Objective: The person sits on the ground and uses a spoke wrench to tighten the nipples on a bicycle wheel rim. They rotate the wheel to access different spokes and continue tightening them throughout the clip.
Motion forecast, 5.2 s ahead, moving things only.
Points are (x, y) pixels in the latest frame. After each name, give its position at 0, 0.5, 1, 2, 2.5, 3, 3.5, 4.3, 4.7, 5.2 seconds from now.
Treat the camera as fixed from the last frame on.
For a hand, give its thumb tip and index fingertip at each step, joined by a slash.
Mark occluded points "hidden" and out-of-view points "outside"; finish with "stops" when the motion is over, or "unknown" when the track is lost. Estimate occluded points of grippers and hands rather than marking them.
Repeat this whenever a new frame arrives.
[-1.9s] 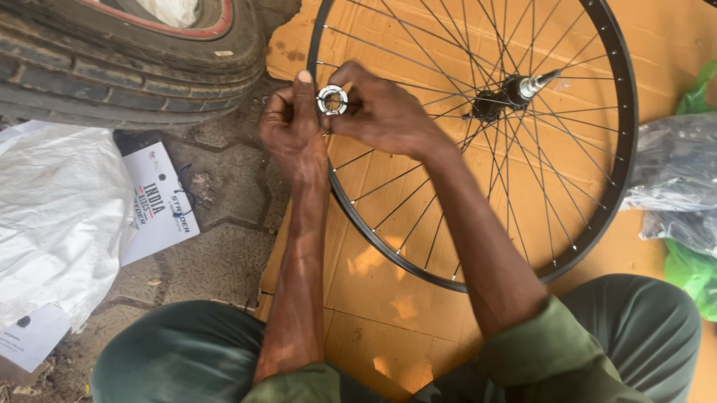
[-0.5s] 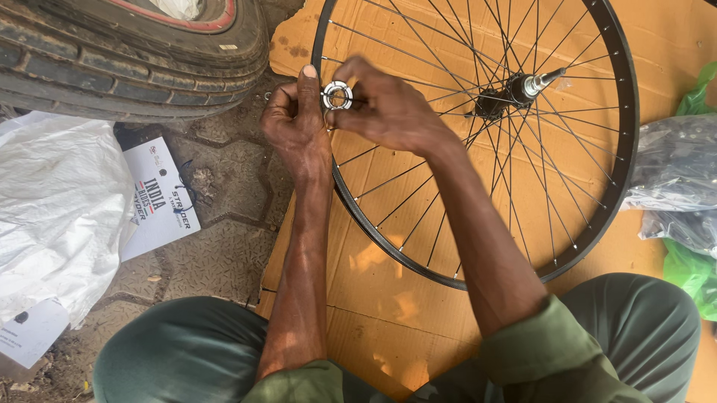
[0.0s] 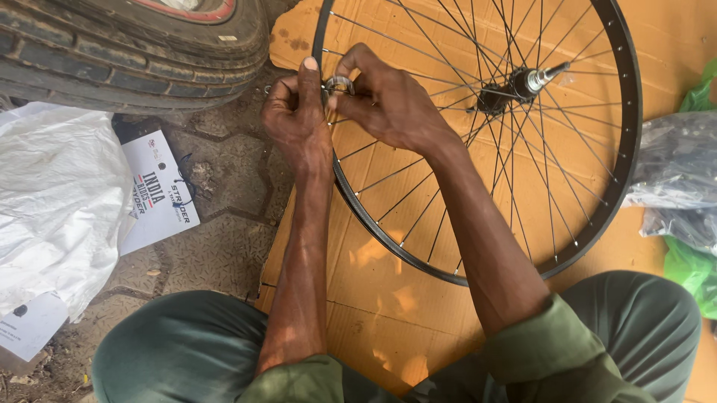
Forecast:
round silver spoke wrench: (337, 86) (352, 64) (338, 96) (334, 94) (333, 95) (353, 109) (335, 111) (334, 85) stops
left hand: (307, 65)/(318, 93) (306, 69)/(316, 71) (301, 68)/(307, 108) (304, 68)/(309, 106) (303, 68)/(310, 105) (302, 67)/(309, 107) (303, 66)/(312, 83) stops
right hand: (336, 106)/(349, 91) (341, 80)/(355, 43) (338, 111)/(349, 84) (339, 115)/(344, 94) (336, 115)/(341, 95) (351, 131)/(348, 90) (337, 121)/(342, 111) (332, 101)/(345, 87) (332, 104)/(341, 87) (329, 106)/(336, 88)

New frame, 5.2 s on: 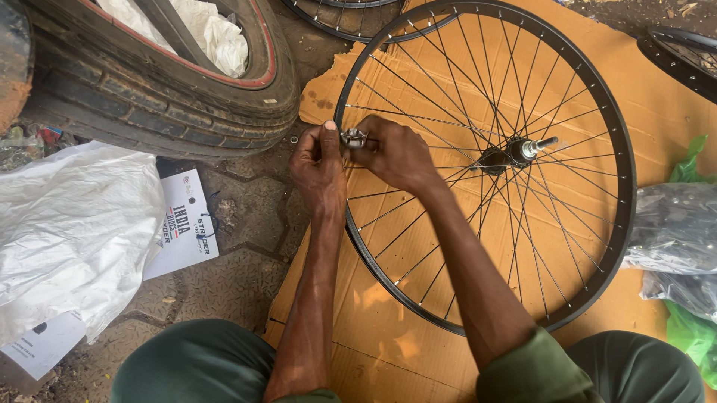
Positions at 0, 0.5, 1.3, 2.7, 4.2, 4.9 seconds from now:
round silver spoke wrench: (354, 138) (353, 138) (358, 164) (355, 171) (356, 142) (352, 149)
left hand: (330, 125)/(340, 138) (329, 125)/(335, 142) (320, 122)/(332, 165) (324, 127)/(332, 167) (324, 123)/(331, 156) (326, 124)/(328, 158)
right hand: (352, 157)/(359, 142) (346, 157)/(360, 139) (359, 175)/(366, 156) (357, 179)/(364, 165) (356, 159)/(365, 149) (347, 167)/(352, 153)

